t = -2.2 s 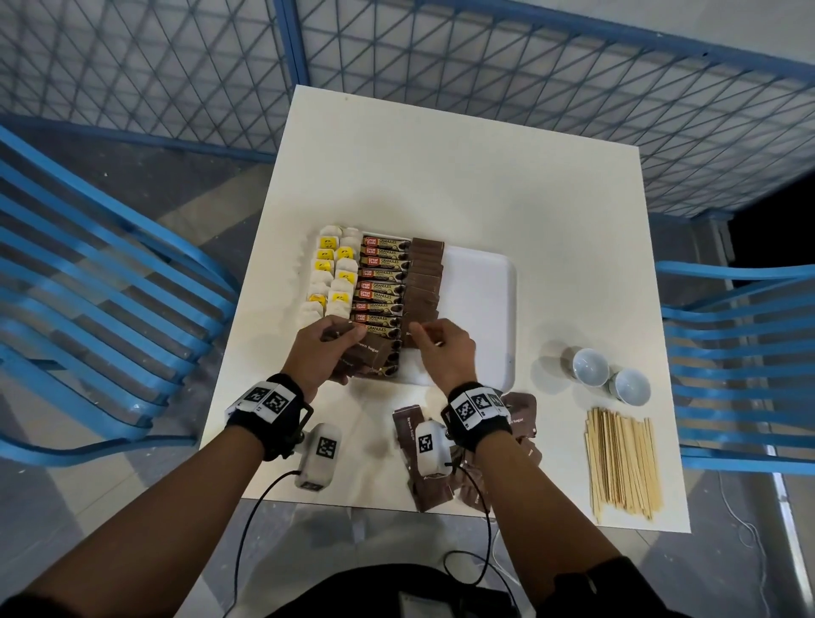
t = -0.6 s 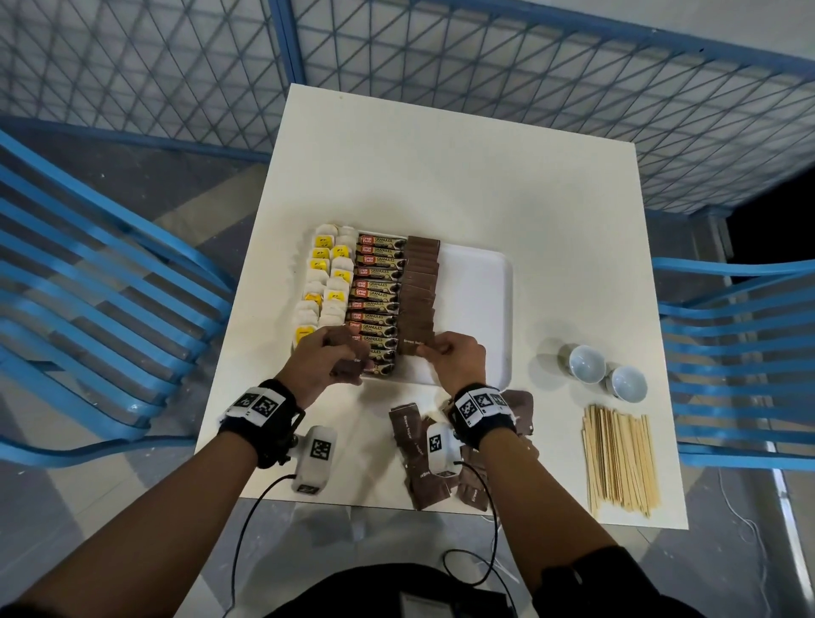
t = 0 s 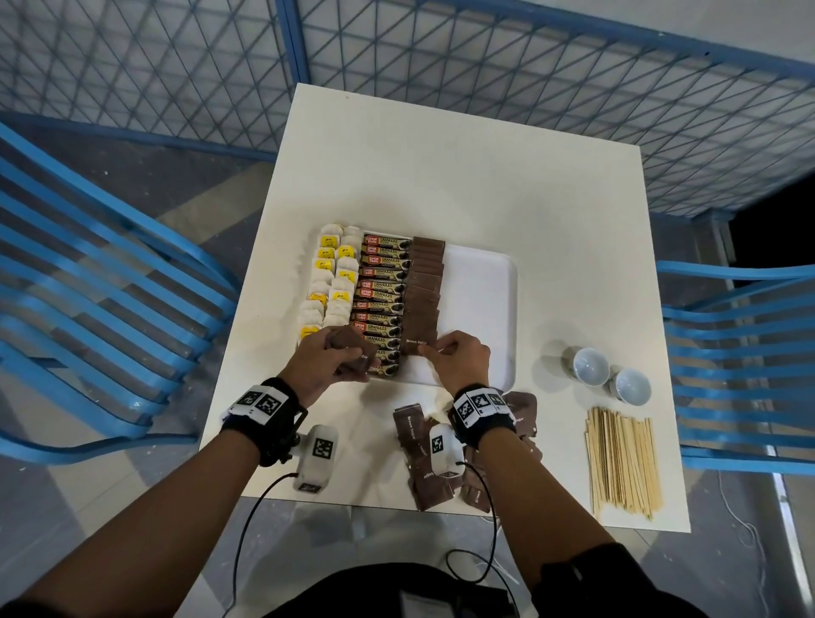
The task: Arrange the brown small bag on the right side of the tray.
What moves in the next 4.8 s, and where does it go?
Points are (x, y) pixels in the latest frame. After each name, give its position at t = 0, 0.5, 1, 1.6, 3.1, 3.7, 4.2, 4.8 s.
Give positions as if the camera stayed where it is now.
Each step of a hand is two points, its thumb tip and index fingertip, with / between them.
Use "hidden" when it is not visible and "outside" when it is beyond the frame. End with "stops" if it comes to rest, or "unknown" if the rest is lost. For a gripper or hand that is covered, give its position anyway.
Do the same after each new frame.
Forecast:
brown sachet: hidden hidden (373, 344) (381, 338) (417, 353) hidden hidden hidden
left hand: (360, 355)/(361, 337) (365, 351)/(369, 345) (367, 331)/(368, 335) (375, 347)/(368, 338) (358, 352)/(360, 342) (373, 349)/(369, 342) (364, 337)/(368, 338) (376, 353)/(372, 345)
right hand: (422, 346)/(436, 350) (430, 336)/(447, 341) (383, 340)/(385, 338) (386, 349)/(394, 347) (429, 343)/(440, 348) (386, 332)/(389, 334) (381, 330)/(385, 332) (403, 337)/(411, 332)

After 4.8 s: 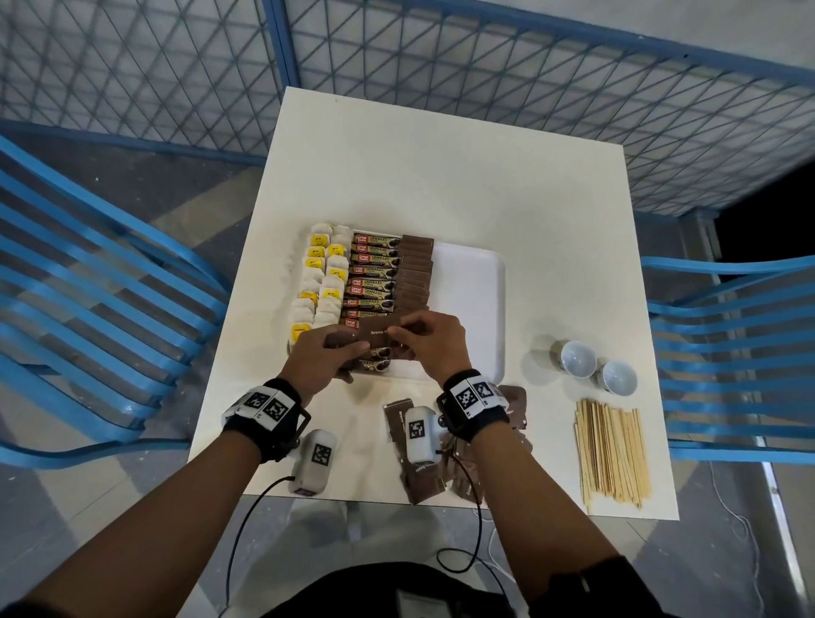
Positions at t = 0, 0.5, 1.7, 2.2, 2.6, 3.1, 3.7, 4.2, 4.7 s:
brown sachet: (376, 331) (408, 352) (403, 353) hidden hidden hidden hidden hidden hidden
brown sachet: hidden hidden (354, 349) (365, 355) (371, 349) (375, 344) (407, 361) stops
left hand: (366, 347)/(362, 341) (334, 356)/(345, 345) (353, 360)/(360, 347) (357, 347)/(360, 351) (368, 359)/(372, 352) (367, 356)/(368, 344) (348, 356)/(357, 357) (365, 354)/(372, 354) (403, 440)/(419, 416)
right hand: (393, 332)/(400, 326) (416, 355)/(425, 350) (405, 338)/(410, 339) (375, 334)/(374, 337) (384, 338)/(383, 334) (386, 348)/(391, 341) (412, 361)/(422, 360) (424, 354)/(429, 352) (441, 446)/(438, 426)

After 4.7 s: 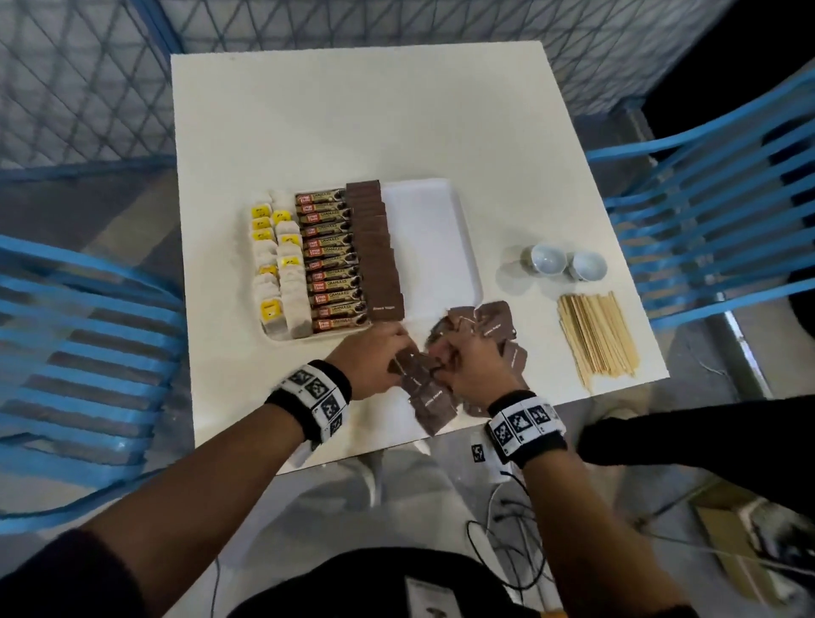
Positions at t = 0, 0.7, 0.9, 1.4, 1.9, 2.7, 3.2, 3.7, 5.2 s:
handful of brown sachets: (415, 370) (419, 372) (415, 371) (379, 314) (357, 278) (382, 280) (353, 291) (336, 301) (320, 308)
brown sachet: hidden hidden hidden (418, 305) (380, 265) hidden hidden hidden hidden
left hand: (404, 379)/(413, 353) (406, 379)/(412, 349) (400, 372)/(407, 348) (377, 313)/(365, 313) (353, 263)/(358, 264) (394, 278)/(399, 267) (369, 285)/(366, 271) (356, 285)/(351, 286) (326, 310)/(329, 298)
right hand: (442, 374)/(433, 356) (432, 393)/(433, 364) (433, 379)/(426, 363) (428, 319)/(436, 310) (393, 280)/(397, 267) (402, 288)/(406, 268) (382, 292)/(375, 280) (370, 299)/(365, 290) (390, 305)/(402, 288)

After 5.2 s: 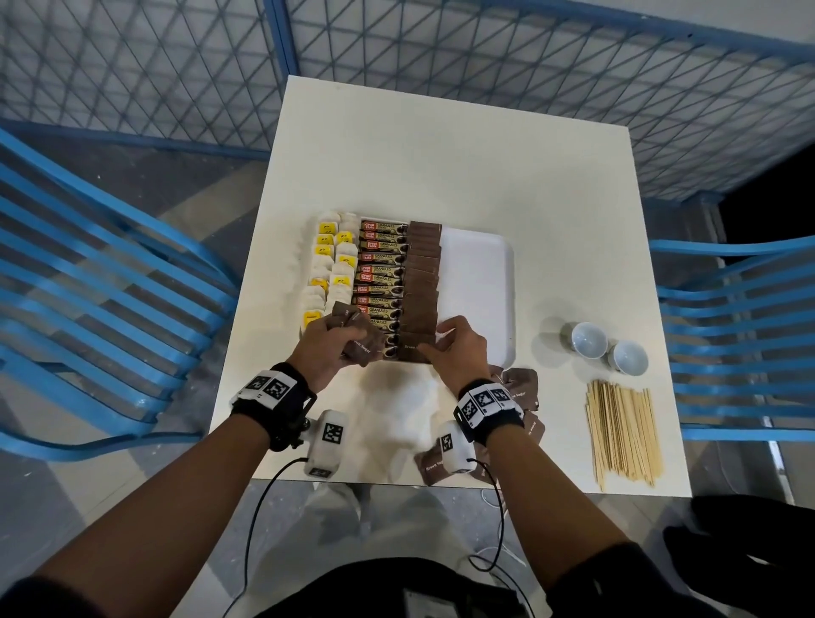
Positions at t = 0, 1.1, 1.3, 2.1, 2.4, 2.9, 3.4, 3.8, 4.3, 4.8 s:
handful of brown sachets: (358, 334) (387, 279) (402, 259) (420, 239) (414, 229) (412, 242) (405, 241) (409, 241) (405, 234) (402, 245)
brown sachet: hidden (401, 301) (422, 286) (447, 251) (443, 241) (462, 240) (457, 238) (458, 234) (461, 225) (461, 225)
left hand: (364, 337)/(369, 327) (406, 268)/(401, 268) (425, 250)/(424, 250) (444, 236)/(437, 234) (437, 224)/(434, 227) (418, 243)/(427, 240) (411, 245)/(422, 244) (410, 251)/(421, 240) (425, 225)/(424, 230) (423, 256)/(420, 249)
right hand: (422, 347)/(438, 333) (416, 299)/(423, 284) (434, 277)/(443, 270) (465, 238)/(465, 242) (446, 248)/(453, 246) (467, 242)/(473, 238) (462, 242)/(470, 236) (474, 228)/(476, 230) (433, 238)/(437, 236) (439, 248)/(446, 248)

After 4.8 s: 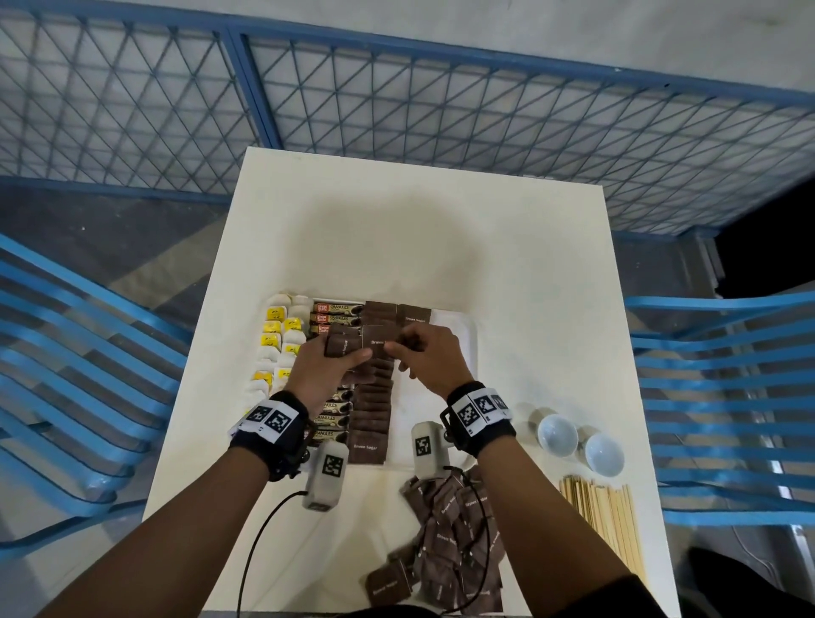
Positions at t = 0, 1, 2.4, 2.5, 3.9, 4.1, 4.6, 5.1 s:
brown sachet: (381, 339) (416, 324) stops
brown sachet: hidden hidden (367, 347) (373, 353) (415, 329) stops
brown sachet: hidden hidden hidden hidden (350, 348) (349, 353) (366, 344) (384, 346)
left hand: (367, 354)/(366, 344) (350, 348)/(356, 348) (363, 360)/(365, 344) (360, 358)/(364, 347) (352, 367)/(357, 351) (359, 371)/(355, 361) (357, 361)/(359, 356) (354, 364)/(358, 359)
right hand: (386, 343)/(394, 342) (416, 330)/(430, 320) (378, 342)/(382, 339) (383, 351)/(390, 347) (399, 327)/(409, 324) (349, 352)/(359, 344) (377, 327)/(376, 329) (395, 352)/(402, 350)

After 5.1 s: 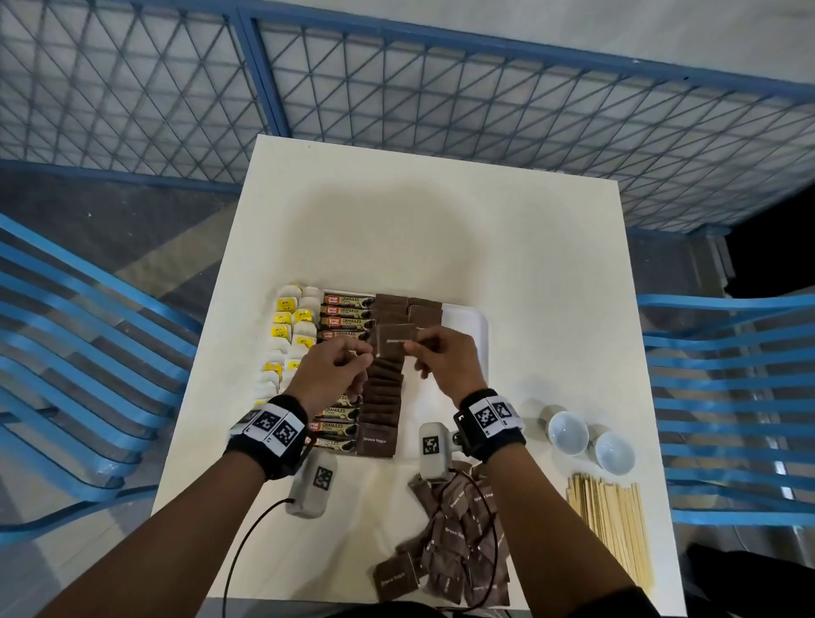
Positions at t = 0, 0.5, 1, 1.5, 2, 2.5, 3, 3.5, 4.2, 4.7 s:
brown sachet: (396, 340) (425, 335) stops
bunch of brown sachets: hidden hidden hidden (455, 505) (455, 505) (454, 510) (453, 501) (456, 496) (432, 459) (431, 402)
left hand: (366, 357)/(369, 352) (359, 355)/(366, 353) (363, 356)/(371, 354) (414, 485)/(414, 475) (403, 580)/(406, 539) (442, 544)/(408, 541) (428, 532)/(418, 528) (415, 536)/(412, 528) (411, 513)/(428, 482) (440, 412)/(450, 410)
right hand: (407, 346)/(414, 344) (432, 339)/(440, 337) (435, 336)/(444, 337) (464, 435)/(458, 428) (471, 552)/(506, 547) (509, 526)/(498, 545) (471, 542)/(500, 531) (505, 551)/(518, 570) (444, 499)/(451, 496) (439, 423)/(448, 424)

